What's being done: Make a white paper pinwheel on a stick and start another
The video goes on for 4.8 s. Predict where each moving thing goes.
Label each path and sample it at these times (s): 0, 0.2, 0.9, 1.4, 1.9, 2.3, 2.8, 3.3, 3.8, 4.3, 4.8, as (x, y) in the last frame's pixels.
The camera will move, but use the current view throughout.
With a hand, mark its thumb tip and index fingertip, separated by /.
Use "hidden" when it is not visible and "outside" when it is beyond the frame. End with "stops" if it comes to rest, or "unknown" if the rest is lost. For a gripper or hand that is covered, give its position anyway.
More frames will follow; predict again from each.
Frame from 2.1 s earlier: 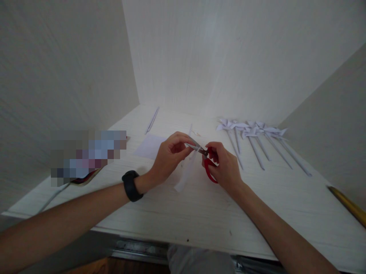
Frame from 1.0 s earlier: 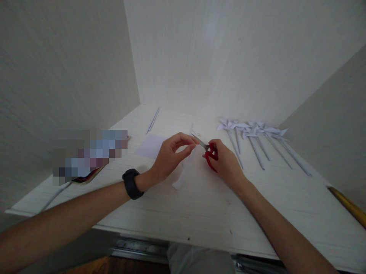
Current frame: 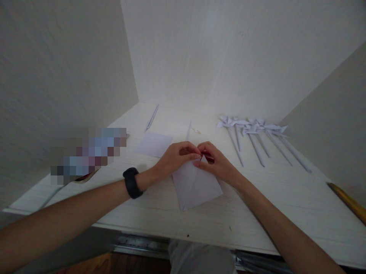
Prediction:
white paper square with diagonal slits: (196, 183) (200, 179) (200, 179) (201, 177) (197, 155) (199, 163) (203, 175) (202, 172) (200, 176) (201, 175) (200, 173)
left hand: (200, 157)/(199, 155) (201, 156)/(201, 154) (201, 156)/(199, 155) (200, 152)/(198, 154) (190, 140)/(187, 141) (192, 150)/(194, 142) (201, 161)/(200, 159) (198, 158)/(197, 155) (200, 156)/(199, 159) (200, 154)/(200, 158) (201, 154)/(200, 154)
right hand: (194, 163)/(197, 156) (196, 160)/(198, 157) (199, 157)/(200, 159) (198, 159)/(199, 159) (209, 147)/(210, 144) (208, 146)/(209, 148) (203, 152)/(201, 153) (201, 154)/(203, 152) (201, 155)/(201, 154) (203, 154)/(199, 155) (207, 154)/(196, 153)

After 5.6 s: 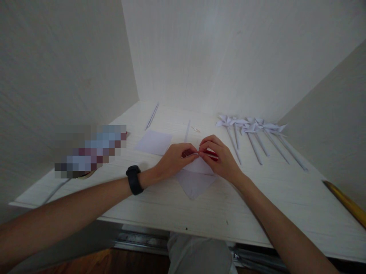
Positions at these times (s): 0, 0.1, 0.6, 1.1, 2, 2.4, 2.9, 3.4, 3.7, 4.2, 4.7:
white paper square with diagonal slits: (196, 172) (195, 173) (194, 174) (193, 177) (194, 172) (197, 185) (196, 183) (197, 183) (197, 181) (193, 178) (194, 178)

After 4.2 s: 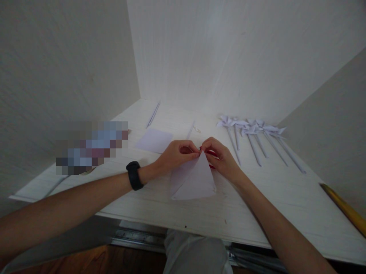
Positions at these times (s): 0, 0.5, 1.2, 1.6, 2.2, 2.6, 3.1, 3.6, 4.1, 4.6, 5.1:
red-handled scissors: (207, 154) (207, 154) (207, 154) (207, 154) (207, 154) (207, 154) (207, 154) (206, 153) (217, 141) (214, 146) (210, 148)
white paper square with diagonal slits: (193, 177) (194, 177) (194, 177) (194, 177) (194, 178) (193, 174) (187, 165) (189, 165) (188, 158) (192, 155) (193, 156)
left hand: (201, 155)/(199, 156) (201, 156)/(199, 156) (202, 155)/(200, 156) (202, 155)/(199, 156) (201, 156)/(199, 156) (203, 157)/(201, 155) (203, 153)/(201, 149) (199, 146)/(198, 146) (198, 143)/(196, 143) (195, 141)/(194, 140) (193, 143)/(194, 140)
right hand: (202, 154)/(202, 154) (202, 154)/(203, 154) (202, 153)/(203, 154) (202, 153)/(203, 155) (204, 154)/(202, 155) (203, 152)/(204, 155) (207, 146)/(206, 145) (204, 156)/(203, 151) (208, 146)/(218, 139) (204, 151)/(214, 143) (203, 151)/(212, 146)

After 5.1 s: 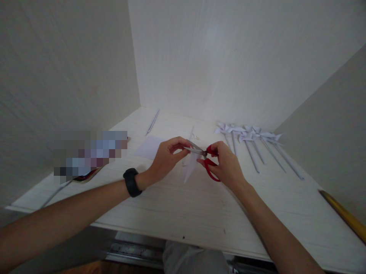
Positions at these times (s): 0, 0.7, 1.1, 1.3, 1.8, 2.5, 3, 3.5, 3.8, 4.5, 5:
white paper square with diagonal slits: (190, 164) (189, 169) (189, 170) (188, 169) (186, 168) (185, 164) (185, 164) (183, 172) (193, 181) (197, 178) (198, 181)
left hand: (191, 150)/(191, 148) (193, 152)/(193, 151) (192, 154)/(193, 152) (192, 155)/(194, 151) (193, 153)/(194, 151) (196, 152)/(194, 149) (196, 151)/(194, 150) (198, 154)/(196, 153) (198, 156)/(196, 155) (194, 157)/(195, 155) (197, 163)/(198, 161)
right hand: (201, 158)/(210, 153) (202, 160)/(210, 153) (208, 159)/(211, 152) (210, 160)/(211, 152) (208, 160)/(211, 154) (203, 162)/(208, 156) (202, 159)/(210, 155) (206, 158)/(207, 153) (207, 158)/(206, 153) (198, 160)/(198, 161) (195, 167)/(197, 165)

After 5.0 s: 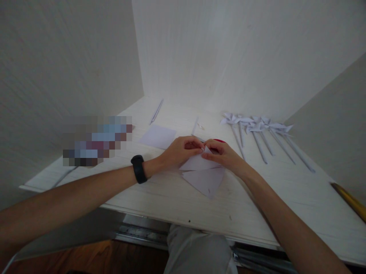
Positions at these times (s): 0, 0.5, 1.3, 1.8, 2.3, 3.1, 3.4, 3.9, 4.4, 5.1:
white paper square with diagonal slits: (204, 170) (203, 171) (206, 155) (208, 156) (207, 150) (202, 151) (201, 147) (201, 149) stops
left hand: (204, 151)/(204, 150) (204, 145)/(202, 151) (207, 148)/(205, 139) (206, 152)/(206, 141) (206, 148)/(209, 145) (206, 148)/(206, 147) (204, 144)/(205, 144) (204, 144)/(204, 143) (206, 147)/(203, 148) (205, 145)/(203, 146)
right hand: (201, 155)/(203, 154) (200, 156)/(202, 155) (210, 141)/(216, 144) (214, 139)/(217, 138) (220, 140)/(218, 140) (214, 143)/(208, 141) (215, 143)/(207, 140) (214, 144)/(206, 140) (207, 144)/(209, 145) (210, 141)/(212, 146)

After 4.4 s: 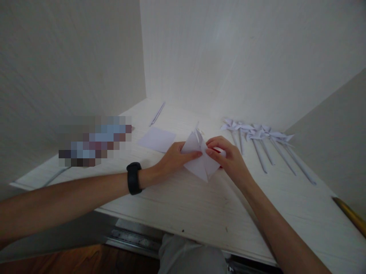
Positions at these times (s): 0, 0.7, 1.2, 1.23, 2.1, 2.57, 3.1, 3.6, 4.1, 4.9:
white paper square with diagonal slits: (201, 156) (201, 156) (201, 157) (201, 157) (202, 156) (201, 156) (194, 144) (197, 146) (197, 142) (197, 146)
left hand: (204, 153)/(201, 153) (203, 151)/(201, 151) (204, 153)/(201, 152) (204, 153)/(201, 152) (203, 153)/(200, 152) (204, 153)/(200, 153) (194, 140)/(193, 141) (196, 141)/(194, 143) (198, 143)/(194, 144) (201, 147)/(199, 145)
right hand: (205, 150)/(207, 151) (209, 147)/(210, 152) (210, 148)/(209, 151) (210, 147)/(209, 151) (210, 147)/(210, 151) (209, 148)/(209, 151) (218, 142)/(220, 135) (209, 153)/(205, 154) (204, 150)/(205, 151) (203, 149)/(206, 151)

